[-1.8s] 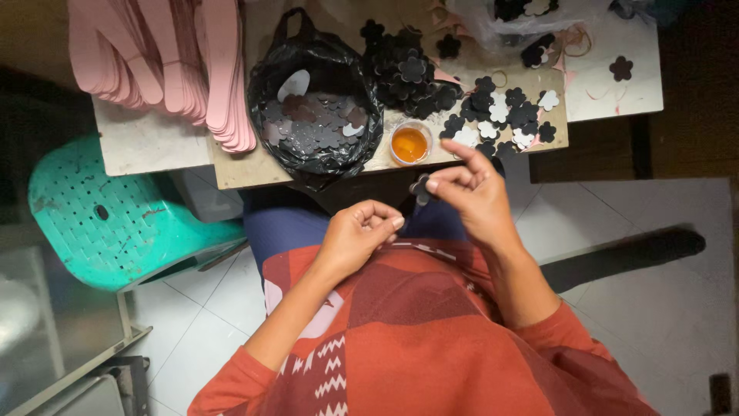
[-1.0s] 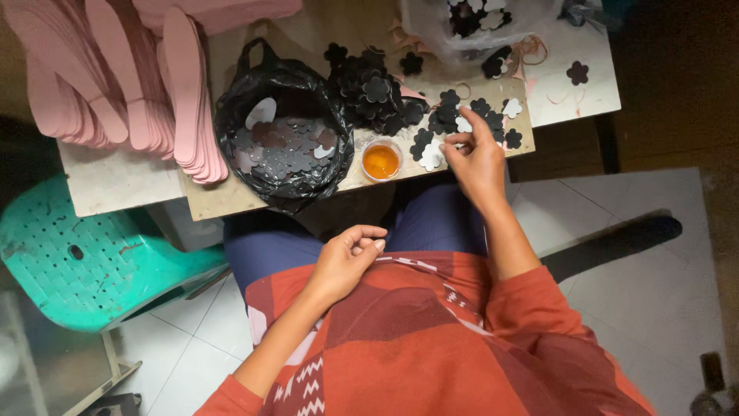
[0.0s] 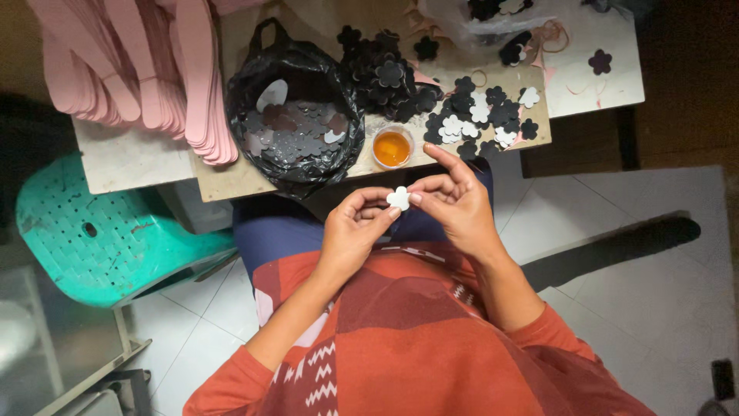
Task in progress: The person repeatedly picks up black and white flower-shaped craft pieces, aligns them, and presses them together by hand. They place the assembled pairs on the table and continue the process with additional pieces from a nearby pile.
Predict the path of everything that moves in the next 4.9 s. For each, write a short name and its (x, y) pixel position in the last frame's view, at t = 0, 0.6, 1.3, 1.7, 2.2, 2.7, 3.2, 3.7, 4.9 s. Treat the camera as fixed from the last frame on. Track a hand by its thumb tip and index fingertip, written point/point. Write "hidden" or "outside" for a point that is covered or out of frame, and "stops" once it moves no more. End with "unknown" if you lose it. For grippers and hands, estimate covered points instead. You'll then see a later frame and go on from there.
black flower cutout with white back: (398, 199) (385, 220) (352, 205) (352, 212) (352, 207) (353, 203) (354, 189) (367, 190) (362, 189)
left hand: (394, 210)/(391, 199) (365, 228)/(378, 229) (348, 208)/(344, 196) (348, 209)/(349, 196) (347, 204)/(347, 191) (347, 201)/(347, 185) (345, 192)/(343, 163) (355, 194)/(352, 159) (347, 188)/(341, 155)
right hand: (417, 197)/(428, 148) (398, 222)/(399, 163) (374, 175)/(387, 142) (368, 166)/(384, 136) (368, 157)/(386, 130) (383, 173)/(404, 146) (428, 179)/(411, 180) (389, 199)/(374, 185) (438, 222)/(415, 223)

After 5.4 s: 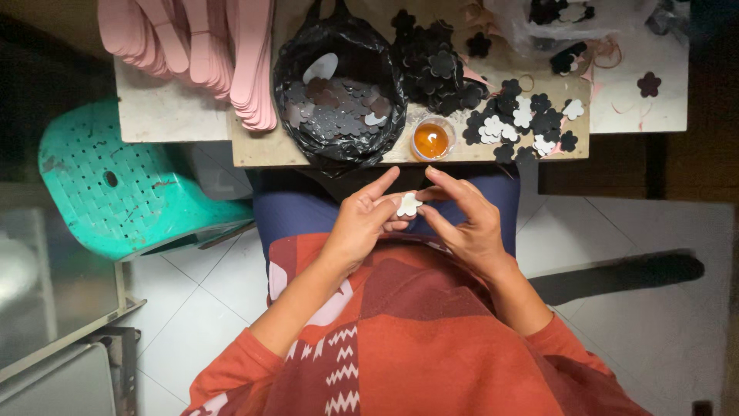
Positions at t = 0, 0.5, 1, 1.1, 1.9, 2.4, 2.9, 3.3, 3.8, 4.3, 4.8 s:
black flower cutout with white back: (409, 205) (415, 200) (423, 192) stops
gray oval cutout: (321, 68) (321, 68) (321, 68) (321, 68) (321, 68) (321, 68) (316, 62) (332, 58) stops
left hand: (397, 200)/(393, 169) (403, 198)/(404, 174) (320, 86)/(310, 69) (324, 86)/(311, 68) (328, 98)/(324, 88) (366, 88)/(359, 72) (372, 55)/(372, 40) (349, 102)/(333, 49) (342, 94)/(328, 89) (338, 89)/(333, 80) (334, 74)/(335, 84)
right hand: (421, 209)/(431, 169) (430, 204)/(449, 159) (437, 196)/(455, 156) (439, 197)/(457, 157) (438, 195)/(453, 155) (441, 197)/(456, 157) (441, 200)/(455, 162) stops

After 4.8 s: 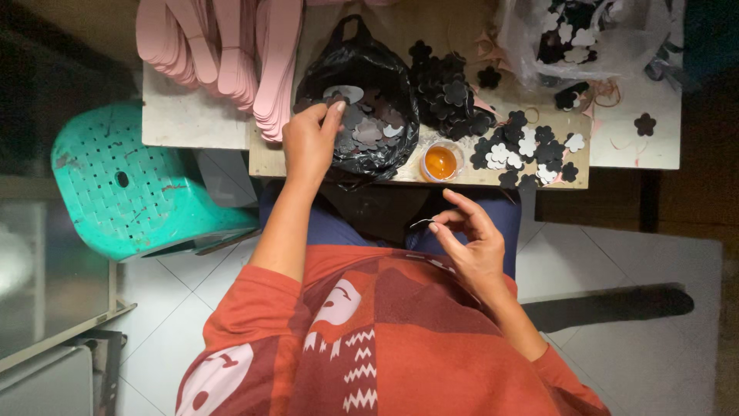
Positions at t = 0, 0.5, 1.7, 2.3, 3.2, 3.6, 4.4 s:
dark brown flower cutout: (336, 105) (404, 193) (413, 223) stops
left hand: (343, 105)/(344, 114) (389, 182)/(408, 180) (395, 211)/(419, 209) (398, 212)/(418, 207) (406, 217)/(417, 207) (408, 216)/(409, 200) (411, 218)/(408, 197)
right hand: (434, 227)/(448, 193) (445, 218)/(458, 176) (434, 221)/(454, 179) (430, 218)/(452, 176) (425, 222)/(440, 181) stops

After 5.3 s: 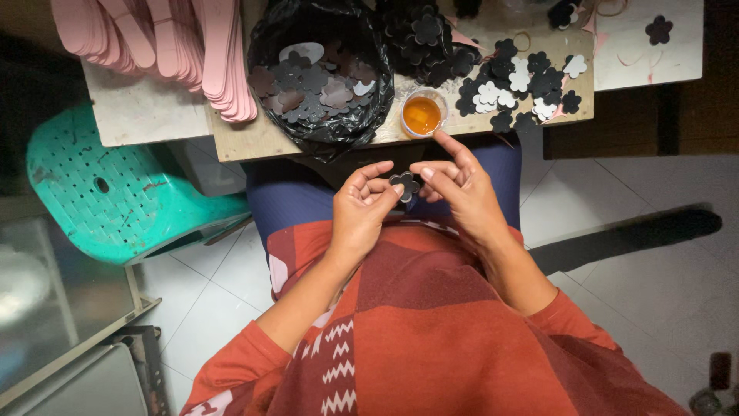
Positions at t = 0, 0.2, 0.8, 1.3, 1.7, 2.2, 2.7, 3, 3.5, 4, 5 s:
black flower cutout with white back: (404, 186) (408, 179) (405, 183) (410, 192) (438, 142) (428, 28) stops
dark brown flower cutout: (404, 187) (408, 181) (405, 184) (410, 193) (438, 143) (428, 29) stops
black flower cutout with white back: (488, 92) (488, 92) (488, 92) (488, 92) (488, 92) (488, 92) (513, 89) (499, 129) (417, 189) (416, 182) (416, 182)
left hand: (399, 189)/(392, 166) (402, 191)/(394, 166) (409, 194)/(399, 165) (411, 205)/(398, 166) (407, 196)/(393, 157) (391, 192)/(385, 165) (395, 193)/(393, 169) (415, 187)/(418, 167) (410, 188)/(416, 164) (410, 191)/(413, 158) (405, 188)/(409, 154)
right hand: (425, 175)/(437, 135) (415, 186)/(426, 140) (420, 183)/(434, 136) (417, 192)/(423, 147) (442, 140)/(463, 96) (491, 90)/(525, 38) (510, 82)/(547, 39) (495, 135)/(533, 90) (441, 193)/(474, 144) (448, 192)/(436, 178) (433, 200)/(422, 184)

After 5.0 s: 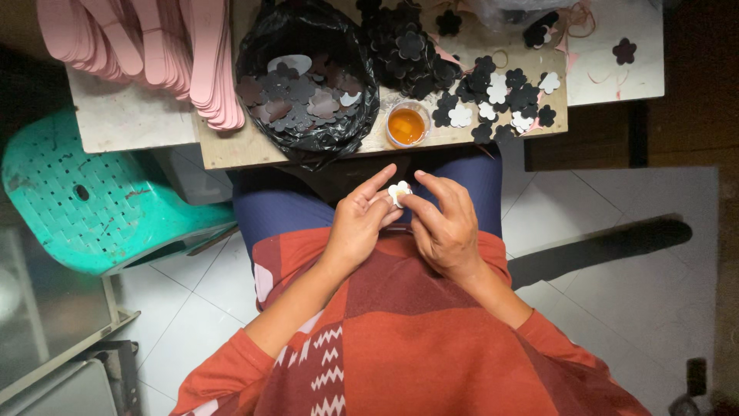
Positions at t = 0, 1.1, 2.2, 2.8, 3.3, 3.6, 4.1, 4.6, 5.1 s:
black flower cutout with white back: (400, 193) (406, 199) (410, 177) (411, 185) (405, 195) (398, 204) (391, 204) stops
dark brown flower cutout: hidden hidden (302, 95) (369, 178) (383, 200) (385, 201) (388, 204) stops
left hand: (388, 199)/(392, 167) (396, 201)/(388, 168) (309, 87)/(302, 86) (363, 171)/(368, 161) (376, 183)/(385, 168) (359, 175)/(383, 159) (365, 179)/(388, 162) (366, 180)/(388, 162) (383, 188)/(387, 161)
right hand: (415, 211)/(405, 195) (420, 201)/(437, 161) (425, 184)/(443, 144) (430, 189)/(442, 143) (422, 197)/(432, 153) (416, 203)/(424, 160) (410, 205)/(421, 161) stops

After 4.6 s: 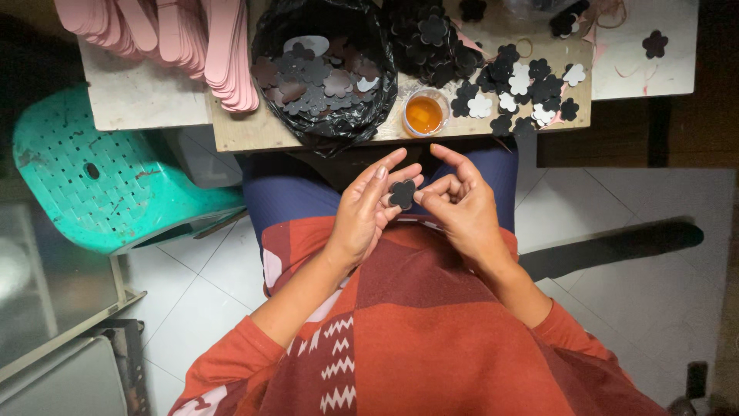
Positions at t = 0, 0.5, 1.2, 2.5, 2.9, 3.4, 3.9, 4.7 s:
left hand: (380, 169)/(402, 152) (396, 178)/(401, 151) (403, 187)/(397, 148) (404, 191)/(392, 159) (389, 184)/(379, 155) (396, 187)/(388, 161) (397, 190)/(387, 164) (385, 190)/(376, 165)
right hand: (420, 194)/(434, 150) (418, 193)/(433, 149) (414, 195)/(429, 152) (414, 195)/(429, 154) (415, 193)/(428, 155) (431, 184)/(434, 158) (418, 186)/(429, 156) (398, 197)/(410, 156)

